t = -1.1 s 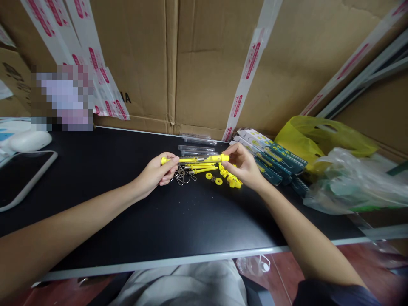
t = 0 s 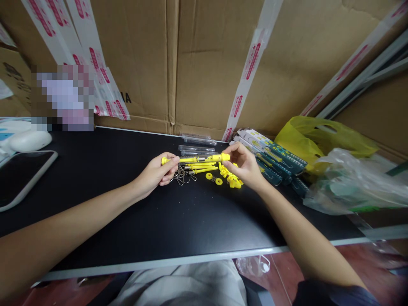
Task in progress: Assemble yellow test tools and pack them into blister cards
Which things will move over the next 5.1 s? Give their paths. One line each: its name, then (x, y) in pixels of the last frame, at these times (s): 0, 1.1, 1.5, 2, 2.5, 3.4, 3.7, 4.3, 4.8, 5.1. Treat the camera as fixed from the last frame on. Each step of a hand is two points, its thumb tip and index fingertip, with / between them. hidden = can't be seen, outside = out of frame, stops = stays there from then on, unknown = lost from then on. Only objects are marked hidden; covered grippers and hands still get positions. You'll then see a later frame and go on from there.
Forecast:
yellow and clear tube spring scale: (196, 159) (197, 159) (196, 159) (198, 161) (191, 160) (165, 143) (163, 143) (167, 143) (170, 147) (183, 159)
metal wire hook: hidden hidden hidden hidden hidden hidden (171, 168) (186, 164) (188, 161) (210, 164)
left hand: (182, 158)/(175, 163) (182, 158)/(175, 163) (183, 158)/(175, 163) (187, 164)/(178, 168) (186, 166)/(186, 165) (163, 144)/(163, 149) (161, 143)/(161, 148) (168, 145)/(172, 147) (175, 151)/(174, 152) (185, 163)/(185, 162)
right hand: (222, 161)/(226, 156) (223, 162)/(228, 156) (222, 162)/(227, 155) (226, 158)/(228, 152) (216, 162)/(218, 145) (166, 179)/(168, 181) (173, 175)/(173, 176) (190, 166)/(193, 161) (196, 162)/(187, 157) (212, 164)/(213, 159)

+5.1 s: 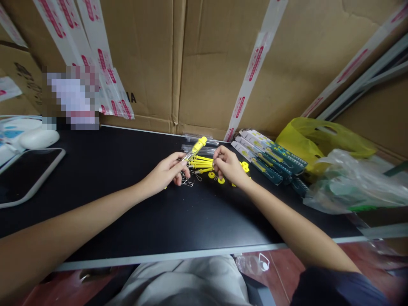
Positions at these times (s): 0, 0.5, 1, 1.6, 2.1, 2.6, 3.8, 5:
yellow and clear tube spring scale: (187, 158) (188, 171) (179, 179) (176, 184) (171, 191) (173, 191) (170, 191) (186, 173)
metal wire hook: (213, 163) (206, 176) (206, 174) (204, 171) (201, 171) (208, 164) (209, 164) hidden
left hand: (189, 162)/(189, 161) (191, 170)/(194, 167) (191, 173)/(191, 170) (194, 174)/(192, 175) (196, 172)/(190, 180) (194, 166)/(193, 178) (192, 168)/(193, 182) (195, 173)/(194, 173)
right hand: (215, 163)/(216, 158) (214, 174)/(214, 167) (209, 162)/(213, 174) (206, 165)/(210, 178) (200, 167)/(206, 178) (198, 171)/(204, 174) (201, 169)/(208, 171) (198, 183)/(203, 176)

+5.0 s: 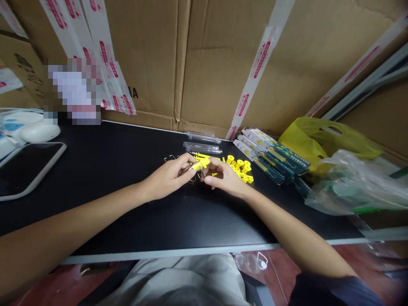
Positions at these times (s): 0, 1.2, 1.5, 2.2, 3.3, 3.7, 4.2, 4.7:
yellow and clear tube spring scale: (188, 171) (205, 168) (208, 167) (222, 155) (222, 156) (226, 153) (232, 148) (215, 154)
metal wire hook: hidden (176, 210) (181, 205) (195, 185) (196, 177) (197, 178) (197, 176) (183, 170)
left hand: (197, 171)/(196, 170) (206, 186)/(203, 177) (206, 189)/(204, 179) (203, 188)/(203, 181) (198, 183)/(193, 189) (199, 183)/(192, 188) (197, 181)/(192, 187) (196, 172)/(181, 173)
right hand: (201, 180)/(205, 174) (216, 157)/(203, 154) (220, 152)/(208, 149) (235, 142)/(222, 139) (234, 142)/(226, 143) (240, 137)/(232, 138) (246, 134)/(238, 135) (227, 147)/(226, 145)

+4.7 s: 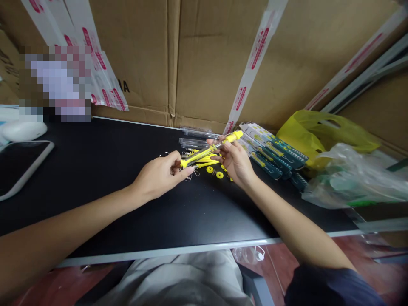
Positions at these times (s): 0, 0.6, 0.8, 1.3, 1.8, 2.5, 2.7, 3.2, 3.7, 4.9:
yellow and clear tube spring scale: (211, 150) (186, 173) (183, 171) (181, 168) (181, 168) (172, 153) (174, 154) (172, 155) (179, 166) (183, 172)
long white and teal packaging box: (277, 144) (277, 144) (277, 144) (283, 149) (283, 149) (223, 154) (223, 155) (225, 157) (227, 171) (240, 169)
left hand: (192, 169)/(177, 171) (194, 177)/(199, 159) (191, 172)/(198, 157) (190, 169)/(195, 152) (190, 168)/(195, 152) (180, 155)/(174, 157) (183, 157)/(177, 158) (187, 160)/(186, 150) (194, 172)/(191, 162) (179, 174)/(191, 159)
right hand: (223, 142)/(222, 140) (194, 174)/(192, 168) (196, 177)/(192, 163) (255, 138)/(263, 129) (259, 141)/(265, 133) (217, 160)/(211, 149) (217, 161)/(212, 150) (216, 163)/(213, 152) (201, 179)/(204, 158) (202, 174)/(201, 161)

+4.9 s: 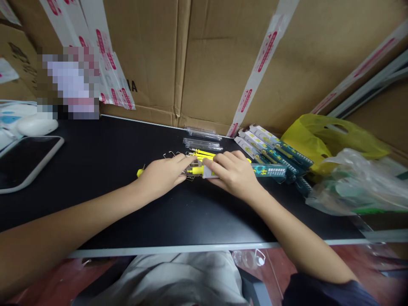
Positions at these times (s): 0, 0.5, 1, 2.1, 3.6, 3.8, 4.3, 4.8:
yellow and clear tube spring scale: (186, 172) (182, 177) (191, 162) (199, 169) hidden hidden hidden hidden
long white and teal packaging box: (244, 170) (240, 175) (243, 171) (238, 178) (230, 183) (234, 177) (235, 176) (231, 181)
left hand: (182, 173)/(194, 159) (186, 180)/(196, 157) (190, 167)/(189, 150) (199, 173)/(198, 171) (197, 177)/(193, 182) (198, 168)/(196, 165) (194, 165)/(192, 167) (193, 172)/(193, 178)
right hand: (205, 174)/(205, 161) (198, 178)/(191, 173) (210, 169)/(204, 159) (205, 178)/(199, 157) (200, 184)/(202, 174) (203, 178)/(204, 164) (205, 175)/(208, 161) (200, 183)/(201, 169)

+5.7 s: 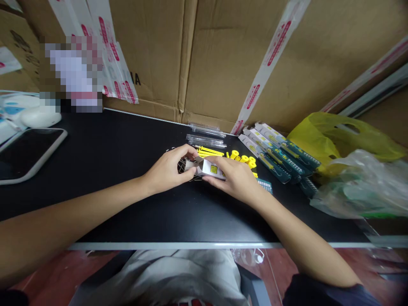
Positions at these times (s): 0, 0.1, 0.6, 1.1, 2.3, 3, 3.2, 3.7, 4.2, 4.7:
long white and teal packaging box: (236, 177) (236, 177) (235, 176) (224, 168) (225, 164) (225, 165) (225, 166) (226, 166) (227, 169) (209, 140)
left hand: (194, 169)/(197, 159) (195, 169)/(196, 162) (197, 170)/(196, 170) (189, 158)/(188, 156) (192, 149)/(180, 148) (192, 148)/(183, 155) (192, 149)/(182, 156) (192, 153)/(186, 161) (198, 161)/(184, 162) (179, 132)/(168, 139)
right hand: (204, 178)/(205, 161) (204, 178)/(205, 162) (203, 178)/(204, 162) (210, 172)/(216, 159) (210, 168)/(212, 151) (210, 169)/(212, 154) (210, 169)/(211, 155) (210, 170)/(210, 155) (209, 171)/(209, 157) (227, 150)/(235, 138)

